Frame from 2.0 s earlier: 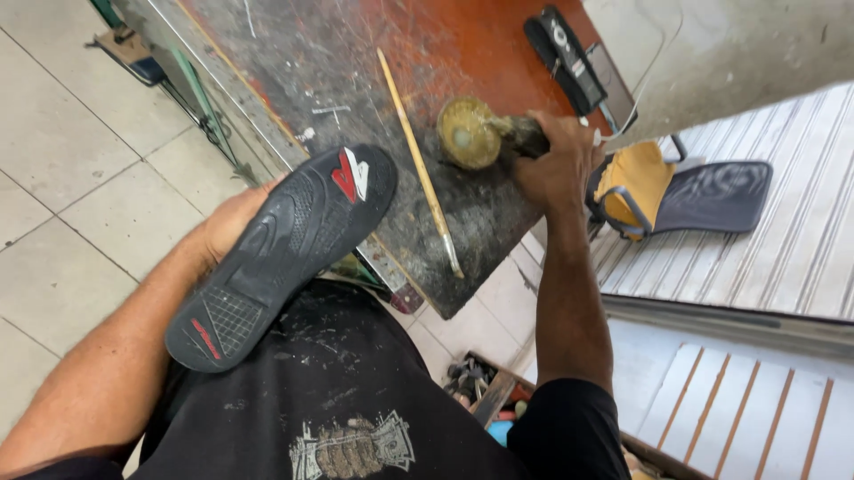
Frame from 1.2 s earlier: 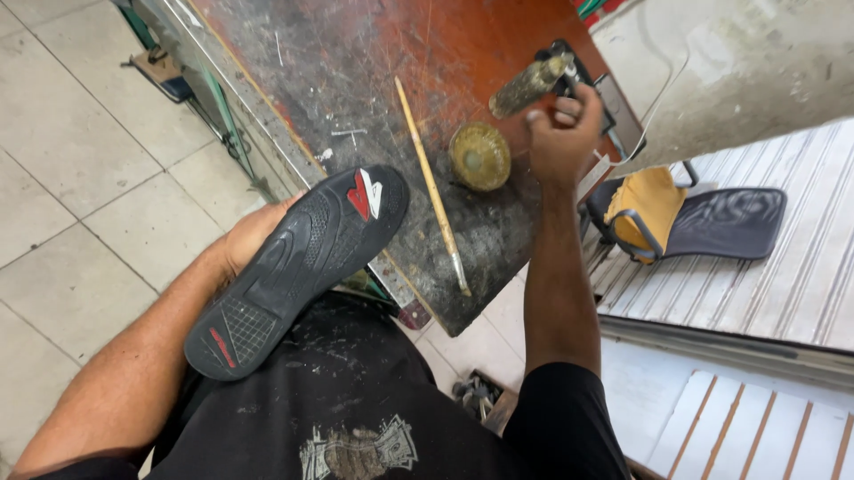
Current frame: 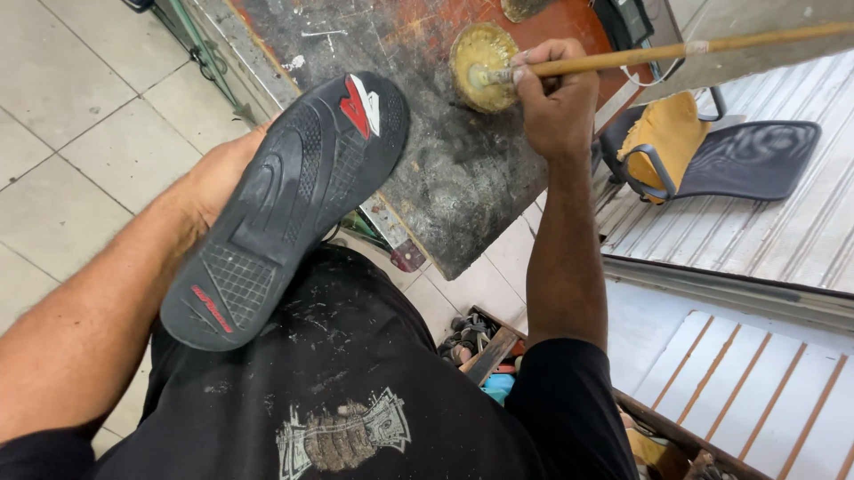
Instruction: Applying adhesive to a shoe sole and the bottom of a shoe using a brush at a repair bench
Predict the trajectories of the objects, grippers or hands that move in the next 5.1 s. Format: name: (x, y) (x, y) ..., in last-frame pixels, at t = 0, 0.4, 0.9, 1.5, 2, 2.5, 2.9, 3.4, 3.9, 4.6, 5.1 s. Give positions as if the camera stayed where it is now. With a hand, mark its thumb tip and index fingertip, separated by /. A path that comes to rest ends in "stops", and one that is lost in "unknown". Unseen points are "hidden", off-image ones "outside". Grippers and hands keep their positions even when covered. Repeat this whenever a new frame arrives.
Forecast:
black shoe with red and white sole logo: (287, 209) (315, 216) (321, 210) (322, 204) (331, 207) (333, 215) (330, 214) (334, 210) (338, 208) (336, 205) (327, 211)
long wooden-handled brush: (667, 52) (630, 74) (505, 196) (544, 257) (563, 166) (492, 191) (495, 225) (511, 266) (512, 190) (601, 103) (609, 35)
left hand: (289, 121)/(314, 149) (291, 138)/(320, 157) (286, 132)/(320, 180) (290, 127)/(320, 186) (293, 138)/(330, 172) (291, 142)/(337, 189) (293, 140)/(332, 190) (296, 142)/(327, 195) (295, 141)/(337, 191) (304, 144)/(321, 153) (293, 145)/(306, 126)
right hand: (521, 64)/(530, 63) (566, 55)/(574, 56) (376, 226)/(398, 207) (381, 234)/(409, 227) (470, 145)/(491, 155) (398, 216)/(422, 204) (378, 261)/(403, 256) (364, 241)/(376, 256) (405, 181)/(428, 182) (469, 87)/(480, 98) (516, 60)/(529, 59)

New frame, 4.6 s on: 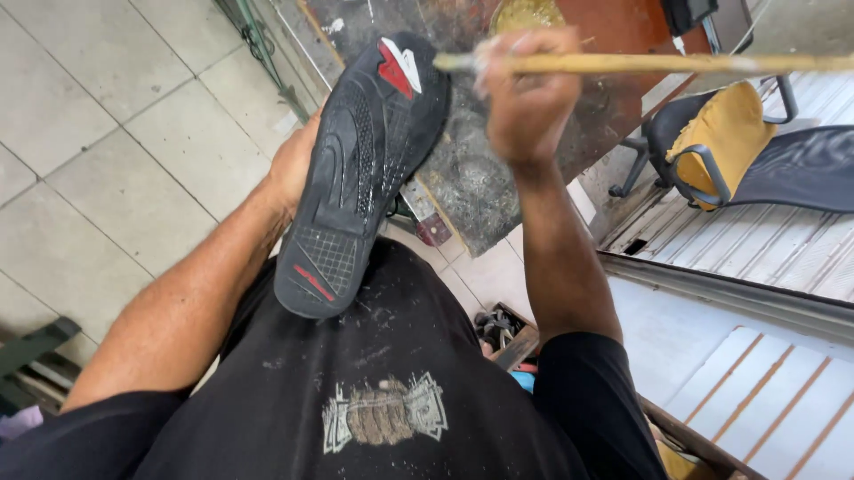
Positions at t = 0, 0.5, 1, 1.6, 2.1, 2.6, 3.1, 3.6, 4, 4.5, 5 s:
black shoe with red and white sole logo: (360, 171) (352, 177) (357, 172) (359, 179) (361, 178) (356, 183) (358, 191) (361, 184) (364, 180) (355, 187) (362, 173)
long wooden-handled brush: (640, 63) outside (576, 102) (477, 140) (434, 146) (503, 119) (493, 123) outside outside (421, 42) (453, 89)
left hand: (332, 104)/(350, 118) (322, 107)/(337, 92) (315, 100)/(367, 148) (319, 100)/(356, 155) (324, 100)/(361, 154) (316, 105)/(357, 165) (327, 108)/(351, 172) (323, 104)/(360, 151) (329, 98)/(361, 151) (330, 102)/(360, 154) (331, 102)/(356, 162)
right hand: (499, 46)/(510, 55) (554, 27)/(567, 24) (530, 89)/(552, 93) (360, 148)/(384, 142) (339, 193)/(359, 177) (374, 103)/(392, 105) (349, 143)/(365, 138) (420, 20)/(440, 8) outside (347, 116)/(364, 90) (327, 189)/(344, 161)

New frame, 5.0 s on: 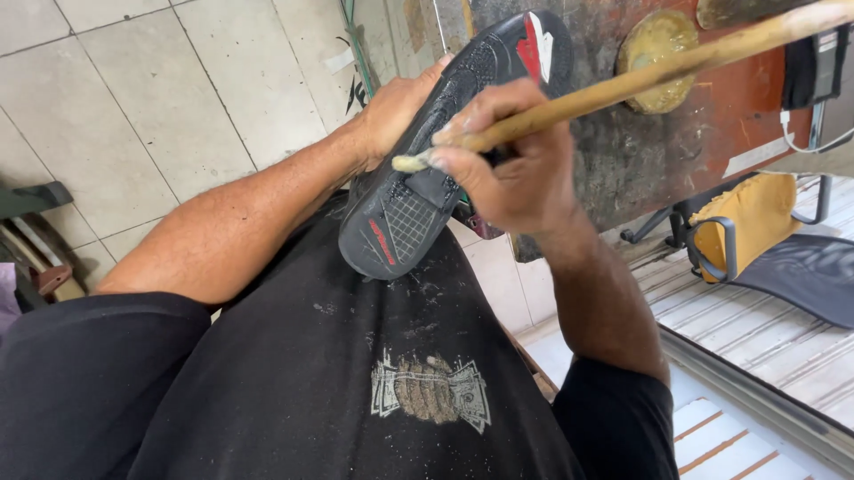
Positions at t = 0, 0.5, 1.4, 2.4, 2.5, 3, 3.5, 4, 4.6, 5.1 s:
long wooden-handled brush: (621, 88) (695, 201) (811, 58) (566, 230) (554, 253) (558, 280) (578, 246) (615, 201) (555, 273) (550, 296)
left hand: (449, 56)/(442, 127) (451, 48)/(456, 126) (436, 80)/(450, 52) (444, 58)/(455, 120) (442, 58)/(458, 113) (444, 61)/(458, 120) stops
right hand: (432, 146)/(471, 123) (527, 175)/(560, 174) (674, 52)/(695, 60) (437, 215)/(469, 213) (400, 271)/(430, 251) (422, 272)/(424, 277) (448, 222)/(474, 218) (487, 138)/(524, 144) (404, 289)/(438, 280) (392, 286)/(423, 277)

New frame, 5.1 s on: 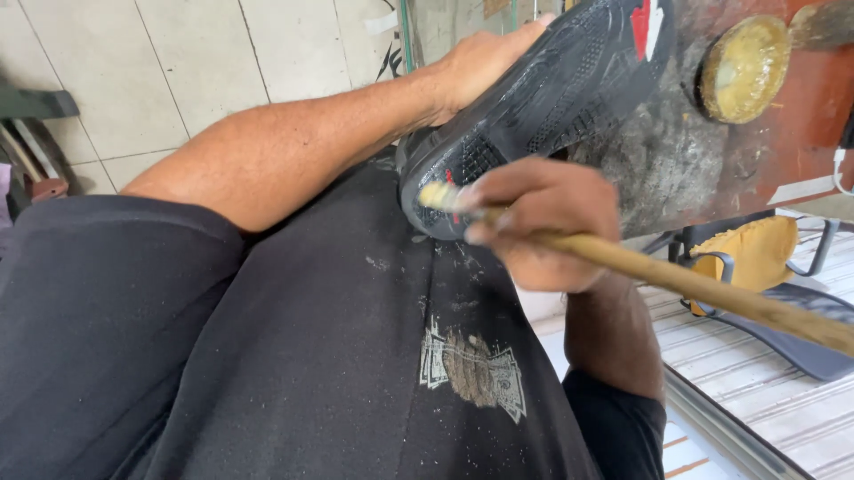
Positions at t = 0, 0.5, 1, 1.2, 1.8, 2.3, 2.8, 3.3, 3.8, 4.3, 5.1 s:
black shoe with red and white sole logo: (534, 107) (530, 107) (522, 115) (501, 114) (505, 110) (524, 110) (522, 109) (523, 109) (521, 114) (528, 115) (521, 116)
long wooden-handled brush: (640, 267) (660, 220) (762, 242) outside outside (683, 225) (665, 277) (720, 223) (724, 205) (711, 216) (736, 223)
left hand: (551, 15)/(537, 86) (549, 15)/(532, 86) (556, 16)/(539, 78) (542, 10)/(507, 81) (538, 9)/(526, 64) (470, 27)/(467, 79) (395, 45)/(406, 83) (506, 20)/(494, 75) (544, 23)/(518, 83) (551, 22)/(530, 90) (561, 28)/(538, 88)
right hand: (465, 233)/(499, 229) (518, 190)/(554, 183) (575, 199)/(599, 216) (835, 94)/outside (803, 90)/(829, 96) (556, 199)/(595, 196) (497, 240)/(505, 257) (604, 181)/(625, 190) (593, 160)/(624, 167) (577, 158)/(596, 181) (630, 183)/(625, 185)

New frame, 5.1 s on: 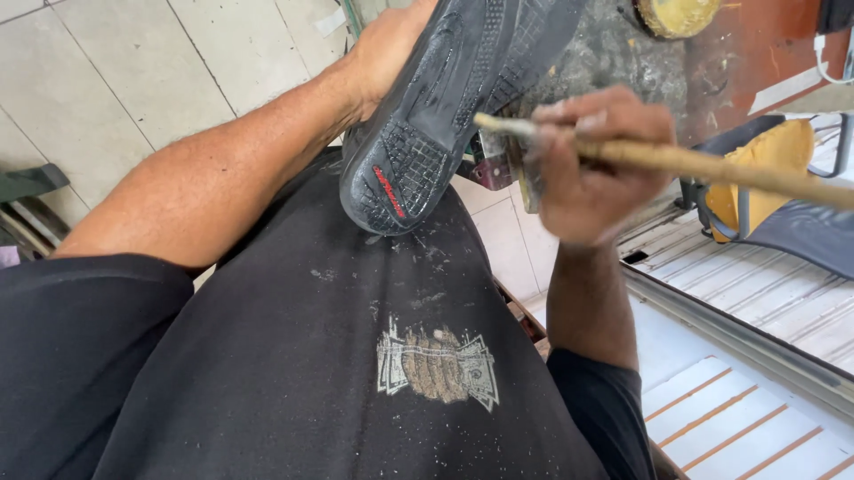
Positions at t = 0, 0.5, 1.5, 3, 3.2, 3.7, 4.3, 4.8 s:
black shoe with red and white sole logo: (456, 91) (463, 92) (467, 82) (459, 96) (457, 95) (443, 84) (452, 85) (439, 87)
long wooden-handled brush: (674, 160) (609, 244) (595, 228) (666, 171) (711, 157) outside outside outside
left hand: outside/(470, 56) (394, 7)/(414, 62) outside/(456, 51) outside/(464, 50) outside/(459, 58) outside/(451, 4) outside/(462, 47) outside
right hand: (557, 141)/(554, 144) (448, 236)/(480, 255) (437, 214)/(449, 224) (524, 148)/(547, 153) (597, 90)/(609, 110) outside outside outside

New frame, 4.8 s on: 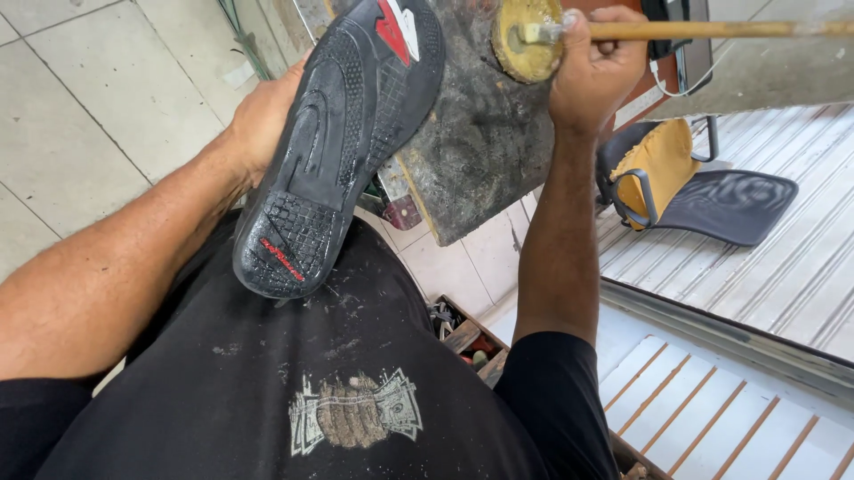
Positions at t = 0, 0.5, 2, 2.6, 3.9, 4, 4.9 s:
long wooden-handled brush: (694, 29) (567, 124) (603, 142) (629, 131) (574, 13) outside (627, 4)
left hand: (316, 56)/(339, 54) (320, 45)/(348, 115) (327, 48)/(348, 111) (319, 59)/(336, 83) (312, 63)/(324, 87) (314, 66)/(324, 79) (314, 73)/(323, 74)
right hand: (576, 12)/(595, 21) (438, 146)/(462, 137) (470, 145)/(490, 145) (517, 90)/(528, 100) outside/(514, 7) outside (560, 9)/(580, 14)

